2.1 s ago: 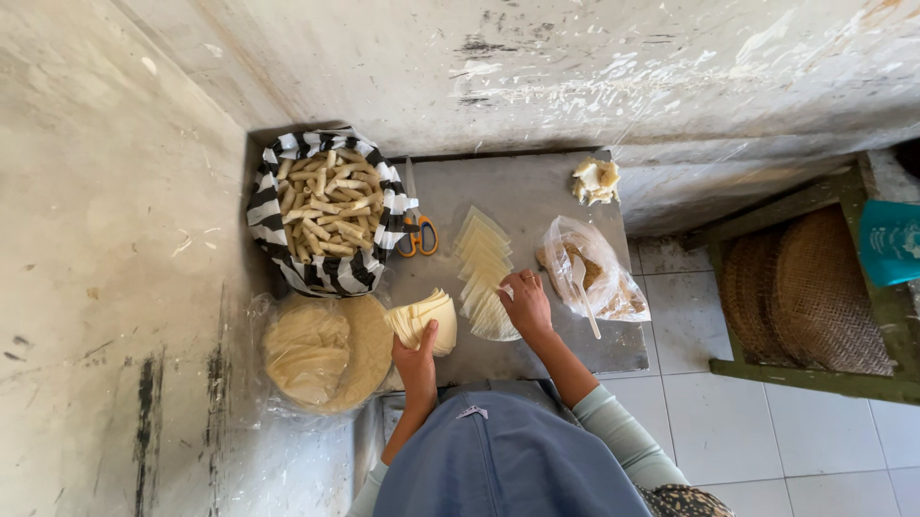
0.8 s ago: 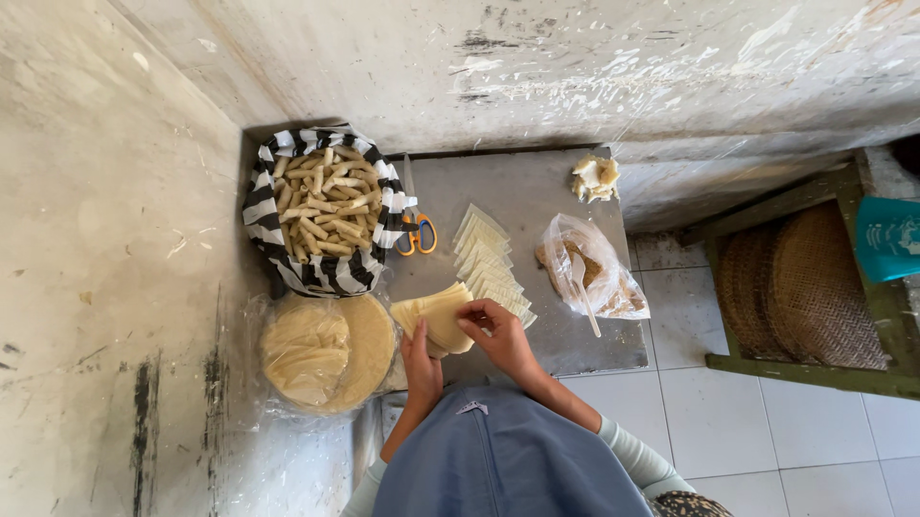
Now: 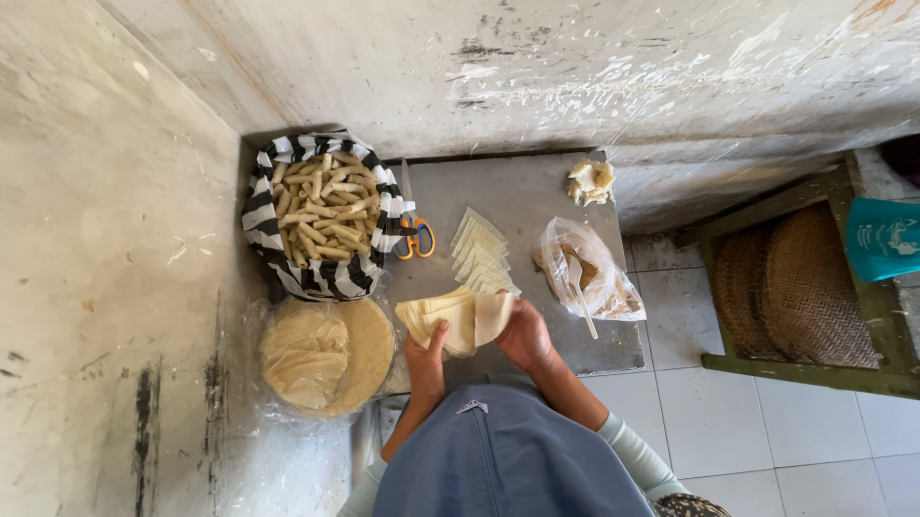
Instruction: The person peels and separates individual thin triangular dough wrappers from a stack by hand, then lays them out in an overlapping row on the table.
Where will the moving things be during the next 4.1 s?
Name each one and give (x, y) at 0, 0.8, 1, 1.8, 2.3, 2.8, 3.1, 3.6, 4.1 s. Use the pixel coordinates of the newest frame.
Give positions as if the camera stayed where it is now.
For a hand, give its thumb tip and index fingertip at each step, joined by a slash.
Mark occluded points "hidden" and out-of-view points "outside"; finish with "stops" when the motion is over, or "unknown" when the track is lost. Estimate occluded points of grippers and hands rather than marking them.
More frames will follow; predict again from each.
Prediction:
stack of triangular dough wrappers: (437, 320) (413, 318) (423, 319) (439, 320) (439, 321) (432, 320) (431, 320) (421, 321) (414, 306)
thin triangular dough wrapper: (490, 316) (505, 325) (506, 325) (526, 340) (526, 340) (526, 340) (526, 340) (526, 340) hidden
thin triangular dough wrapper: hidden hidden hidden (453, 323) (460, 324) (468, 329) (472, 328) (510, 317) (493, 332)
left hand: (443, 323)/(440, 313) (412, 318)/(403, 307) (424, 318)/(414, 305) (424, 324)/(435, 312) (434, 321)/(437, 309) (419, 319)/(421, 307) (419, 317)/(420, 306) (406, 317)/(403, 304) (419, 305)/(404, 293)
right hand: (511, 300)/(496, 298) (516, 321)/(519, 317) (516, 323)/(519, 319) (470, 325)/(474, 314) (487, 317)/(484, 310) (486, 315)/(486, 309) (468, 346)/(479, 310) (528, 301)/(503, 305) (506, 327)/(504, 329)

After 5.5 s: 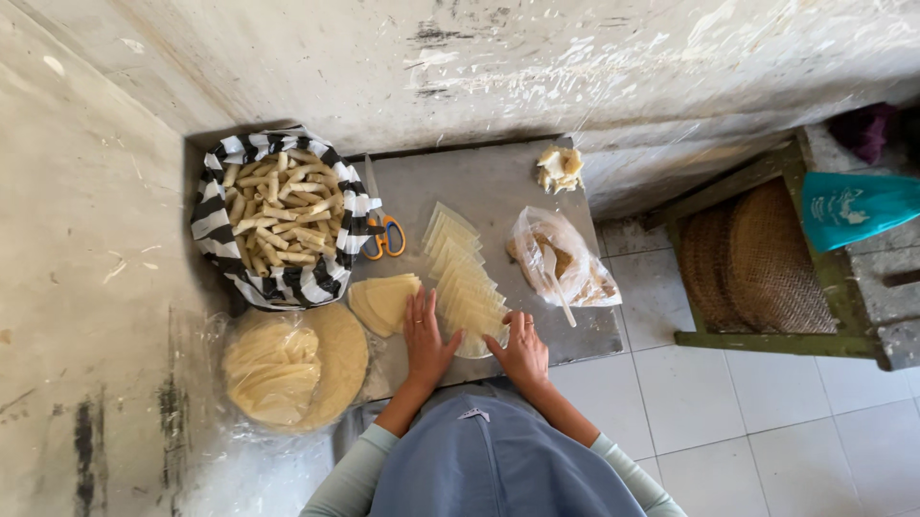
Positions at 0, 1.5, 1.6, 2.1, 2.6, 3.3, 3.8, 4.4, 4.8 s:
left hand: (462, 330)/(429, 291) (465, 331)/(435, 301) (465, 331)/(436, 302) (462, 332)/(442, 305) stops
right hand: (484, 337)/(508, 320) (598, 207)/(577, 184) (599, 203)/(582, 181) (495, 309)/(475, 313) (514, 334)/(477, 310) (508, 319)/(464, 316) (504, 296)/(459, 307) (495, 270)/(452, 285) (494, 267)/(452, 284)

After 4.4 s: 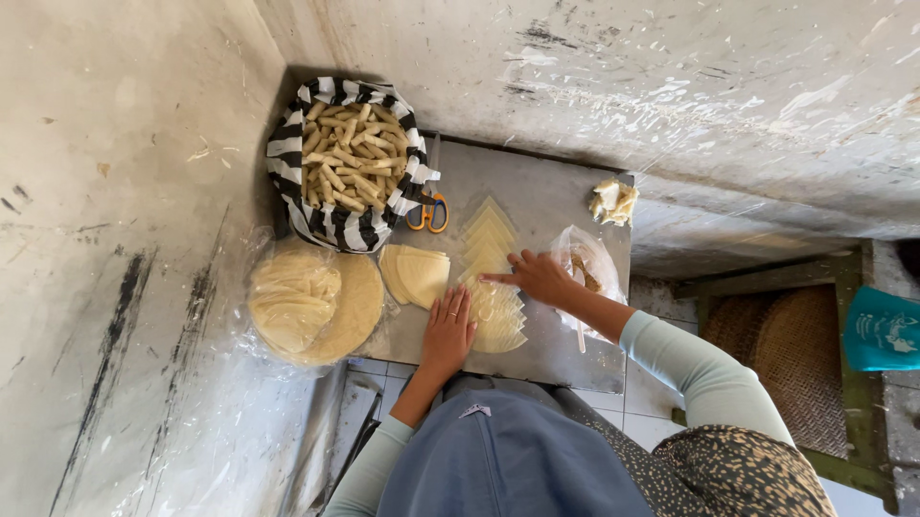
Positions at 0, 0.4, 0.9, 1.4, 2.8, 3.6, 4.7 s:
left hand: (474, 324)/(466, 292) (474, 326)/(466, 293) (477, 279)/(473, 251) stops
right hand: (523, 276)/(479, 276) (523, 272)/(479, 275) (523, 271)/(479, 275) (524, 268)/(480, 264) (518, 285)/(488, 265) (526, 303)/(490, 288) (530, 280)/(493, 258)

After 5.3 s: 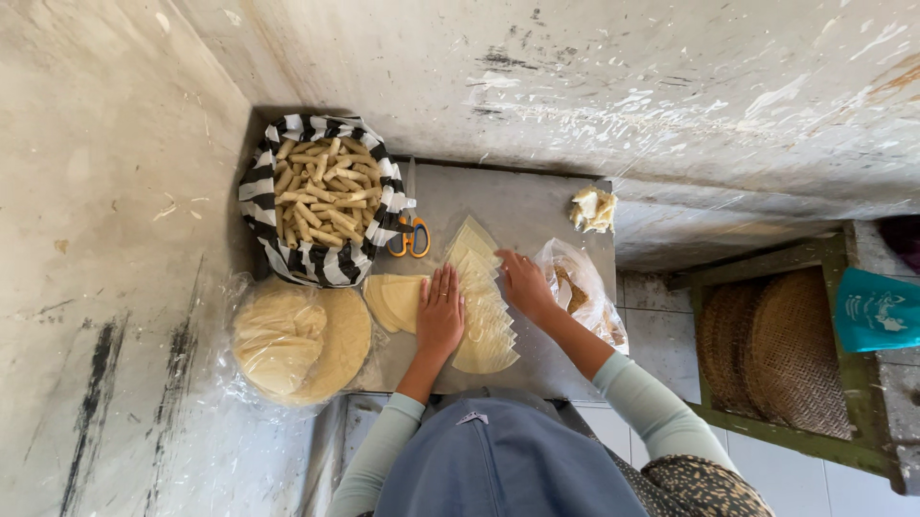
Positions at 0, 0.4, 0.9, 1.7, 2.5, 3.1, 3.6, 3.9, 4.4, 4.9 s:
right hand: (509, 275)/(498, 253) (485, 255)/(487, 231) (491, 257)/(495, 239) (501, 252)/(508, 231) (619, 260)/(616, 228) (623, 250)/(617, 218) (636, 225)/(622, 197) (634, 223)/(617, 200) (636, 243)/(617, 216) (638, 245)/(617, 223)

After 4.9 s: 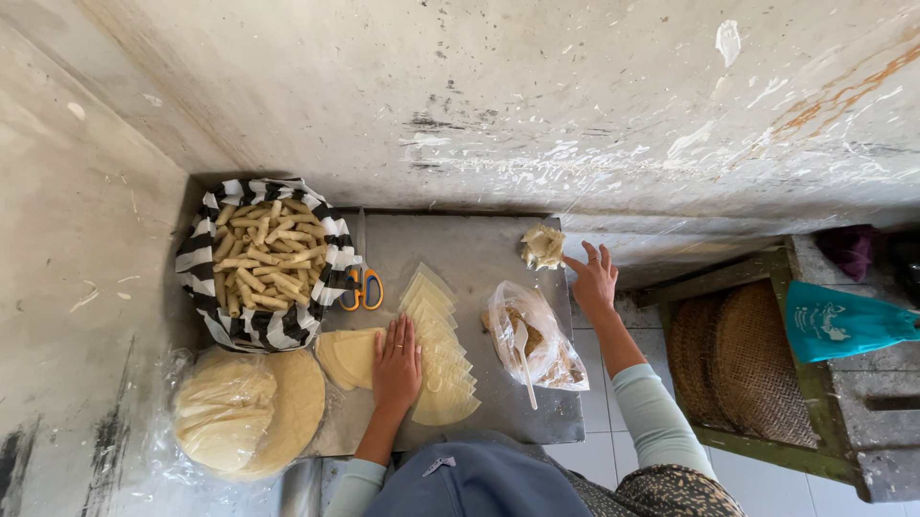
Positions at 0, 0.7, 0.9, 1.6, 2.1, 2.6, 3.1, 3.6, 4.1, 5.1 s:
left hand: (418, 348)/(408, 319) (418, 348)/(406, 319) (417, 348)/(404, 320) (417, 350)/(405, 323) (414, 350)/(403, 323) (417, 350)/(403, 322) (410, 327)/(402, 303) (409, 317)/(399, 292) stops
right hand: (586, 280)/(564, 259) (542, 284)/(535, 275) (477, 320)/(455, 308) (461, 335)/(424, 323) (464, 329)/(424, 320) (464, 313)/(418, 311) (467, 301)/(417, 297) (467, 315)/(440, 297) (461, 333)/(420, 317) (467, 299)/(426, 283)

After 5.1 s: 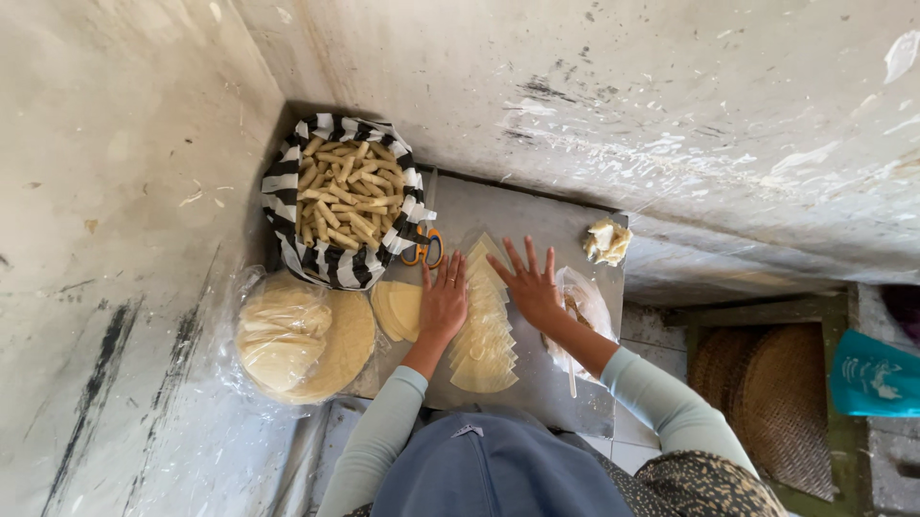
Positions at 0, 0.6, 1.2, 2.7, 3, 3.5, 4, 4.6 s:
right hand: (521, 279)/(487, 254) (523, 268)/(482, 251) (629, 252)/(607, 217) (628, 284)/(604, 247) (632, 281)/(608, 247) (626, 286)/(600, 260) (523, 285)/(497, 267) (518, 275)/(490, 256)

